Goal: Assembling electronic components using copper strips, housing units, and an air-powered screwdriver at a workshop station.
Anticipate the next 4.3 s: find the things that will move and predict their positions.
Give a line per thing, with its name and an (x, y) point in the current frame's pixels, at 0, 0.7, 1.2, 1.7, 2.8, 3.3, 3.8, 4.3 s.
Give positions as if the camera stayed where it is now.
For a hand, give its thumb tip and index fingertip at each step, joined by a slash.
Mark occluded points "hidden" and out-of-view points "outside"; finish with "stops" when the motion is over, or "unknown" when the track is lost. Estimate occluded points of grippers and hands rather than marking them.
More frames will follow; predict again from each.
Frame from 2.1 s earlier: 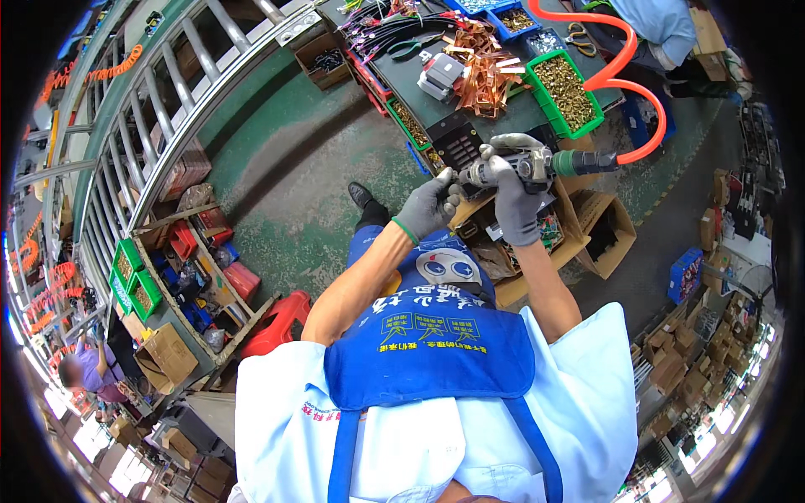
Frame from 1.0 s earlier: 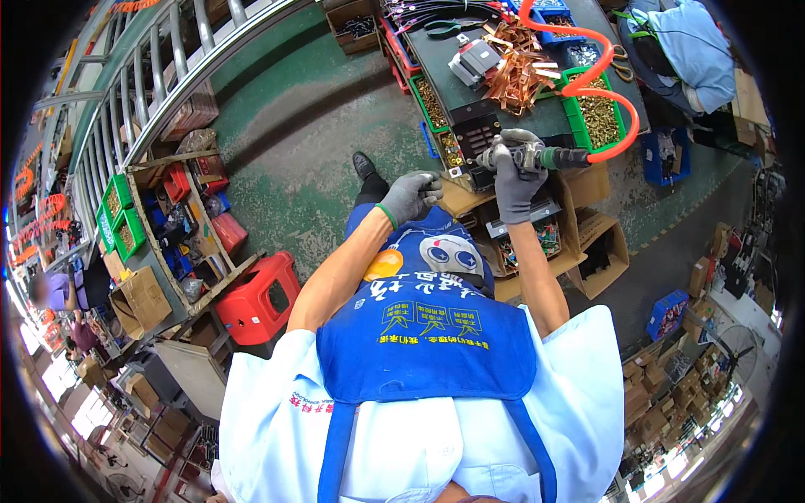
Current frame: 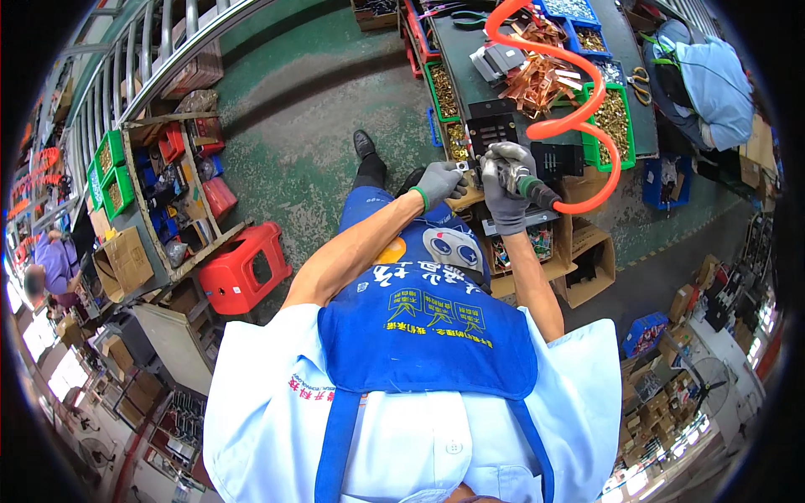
pneumatic screwdriver with orange hose: (522, 182) (568, 184) (456, 98) outside outside outside stops
left hand: (463, 170)/(467, 173) (454, 166)/(458, 172) (403, 147)/(405, 155) (326, 117)/(331, 120) (298, 91)/(301, 97) (339, 78)/(347, 76) (453, 129)/(455, 117) (465, 120)/(451, 115)
right hand: (490, 161)/(503, 151) (528, 154)/(547, 139) (431, 109)/(442, 101) outside outside (368, 72)/(376, 76) (466, 180)/(503, 192) (523, 163)/(544, 161)

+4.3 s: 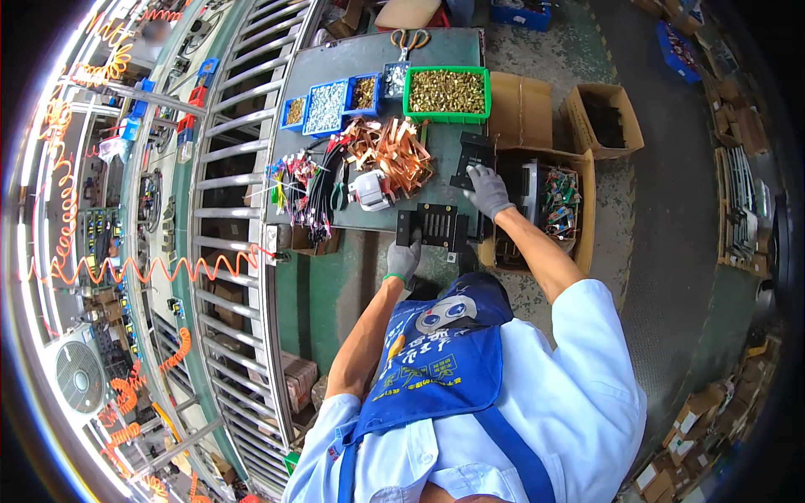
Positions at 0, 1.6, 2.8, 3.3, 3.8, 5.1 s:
black slotted metal housing: (433, 228) (405, 262) (389, 279) (396, 271) (383, 280) (391, 273)
black metal bracket plate: (474, 156) (452, 158) (465, 164) (479, 187) (459, 182) (457, 182)
silver coil inductor: (425, 222) (425, 222) (454, 189) (463, 158) (460, 149) (455, 147)
left hand: (418, 234)/(413, 241) (406, 280)/(420, 280) (405, 289)/(414, 288) (414, 284)/(421, 282) (401, 288)/(408, 286) (409, 284)/(408, 292)
right hand: (470, 191)/(471, 169) (423, 286)/(406, 275) (467, 179)/(477, 173) (480, 166)/(487, 180) (465, 159)/(469, 178) (450, 163)/(482, 139)

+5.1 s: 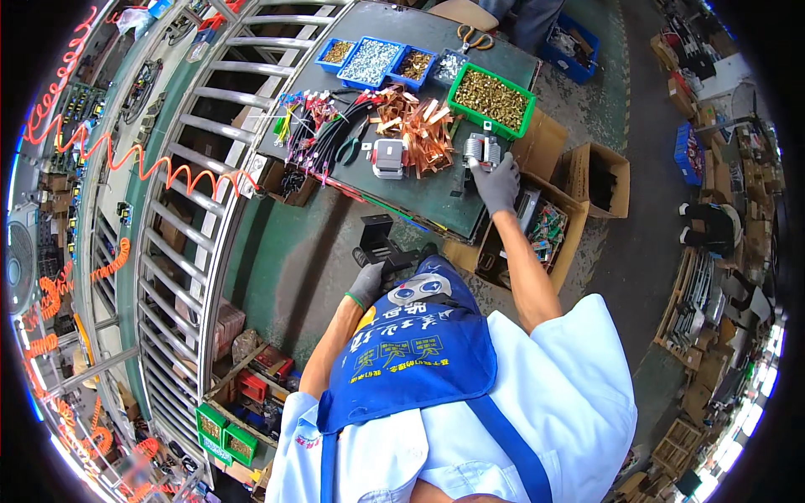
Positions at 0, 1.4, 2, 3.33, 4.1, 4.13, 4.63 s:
black slotted metal housing: (382, 245) (460, 211) stops
green-handled pliers: (352, 146) (352, 146) (357, 140) (449, 195) stops
left hand: (390, 263)/(388, 270) (367, 217)/(373, 222) (314, 219)/(322, 222) (447, 147)/(439, 151) (482, 151)/(451, 148) (481, 148)/(451, 148) (477, 141)/(448, 147)
right hand: (474, 163)/(510, 154) (373, 193)/(374, 186) (343, 162)/(369, 146) (460, 189)/(451, 190) (453, 184)/(443, 187) stops

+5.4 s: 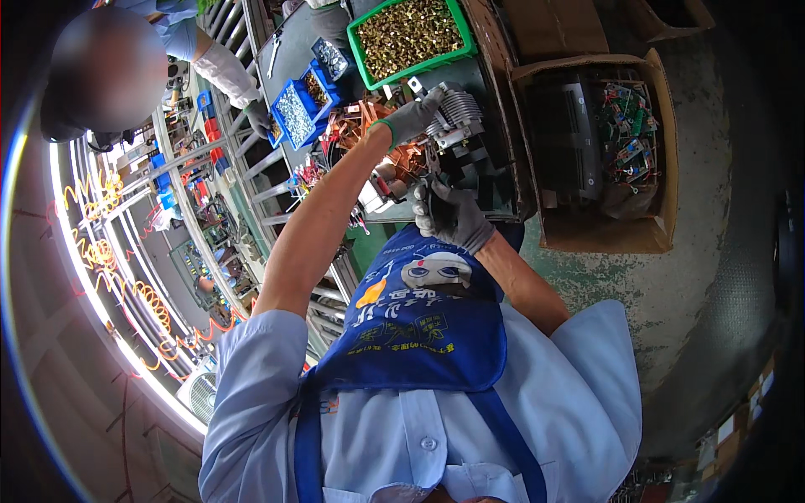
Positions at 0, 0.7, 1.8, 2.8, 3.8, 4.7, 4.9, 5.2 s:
green-handled pliers: (430, 191) (428, 211) (365, 202) stops
blue tin can: hidden hidden hidden hidden (164, 225) (167, 204) (170, 206) (175, 216)
round white lid: hidden hidden hidden hidden (157, 227) (159, 207) (163, 209) (167, 219)
red-handled brush: hidden hidden hidden hidden hidden (159, 191) (168, 194) (174, 204)
left hand: (441, 95)/(437, 107) (403, 132)/(412, 143) (391, 240)/(394, 228) (356, 260)/(358, 251) (288, 265)/(291, 264) (217, 247)/(211, 248) stops
right hand: (439, 181)/(422, 192) (445, 190)/(430, 196) (390, 216)/(400, 191) (394, 211)/(407, 198) (265, 202)/(270, 191) (167, 187)/(167, 184) (170, 189)/(173, 186) (182, 199)/(182, 196)

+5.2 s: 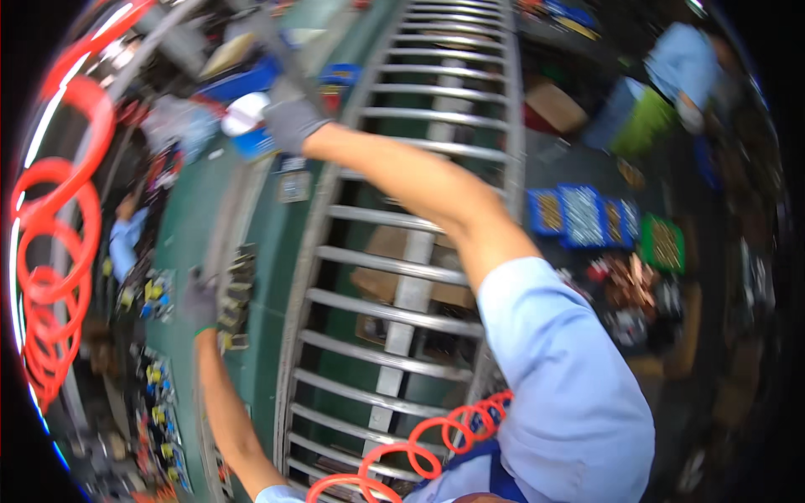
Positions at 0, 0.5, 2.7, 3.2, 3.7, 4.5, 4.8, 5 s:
blue tin can: (253, 133) (550, 280) (691, 314) stops
round white lid: (245, 113) (557, 262) (696, 312) (685, 311) (686, 313) (682, 336) (670, 333) (672, 333)
red-handled brush: (244, 116) (491, 242) (685, 308) hidden hidden hidden hidden hidden
left hand: (214, 281)/(196, 270) (250, 291)/(235, 283) (496, 411)/(489, 411) unknown
right hand: (271, 127)/(272, 124) (532, 274)/(531, 270) (679, 320)/(680, 321) (670, 320)/(671, 321) (672, 323)/(673, 322) (686, 336)/(679, 332) (671, 332)/(667, 335) (679, 329)/(682, 323)

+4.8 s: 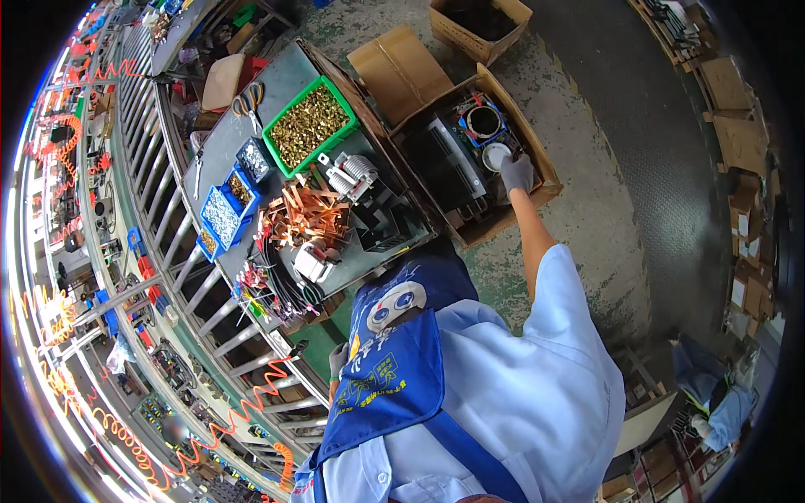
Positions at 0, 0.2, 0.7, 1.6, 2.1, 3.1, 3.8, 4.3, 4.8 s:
red-handled brush: hidden hidden (521, 131) (522, 159) (418, 211) (417, 205) (413, 204) (409, 206) (416, 201)
right hand: (503, 152)/(505, 156) (481, 159)/(481, 145) (522, 126)/(533, 102) (504, 141)/(507, 133) (401, 202)/(394, 199) (399, 195)/(391, 192) (396, 195)/(388, 193) (391, 198)/(384, 196) (399, 193)/(392, 191)

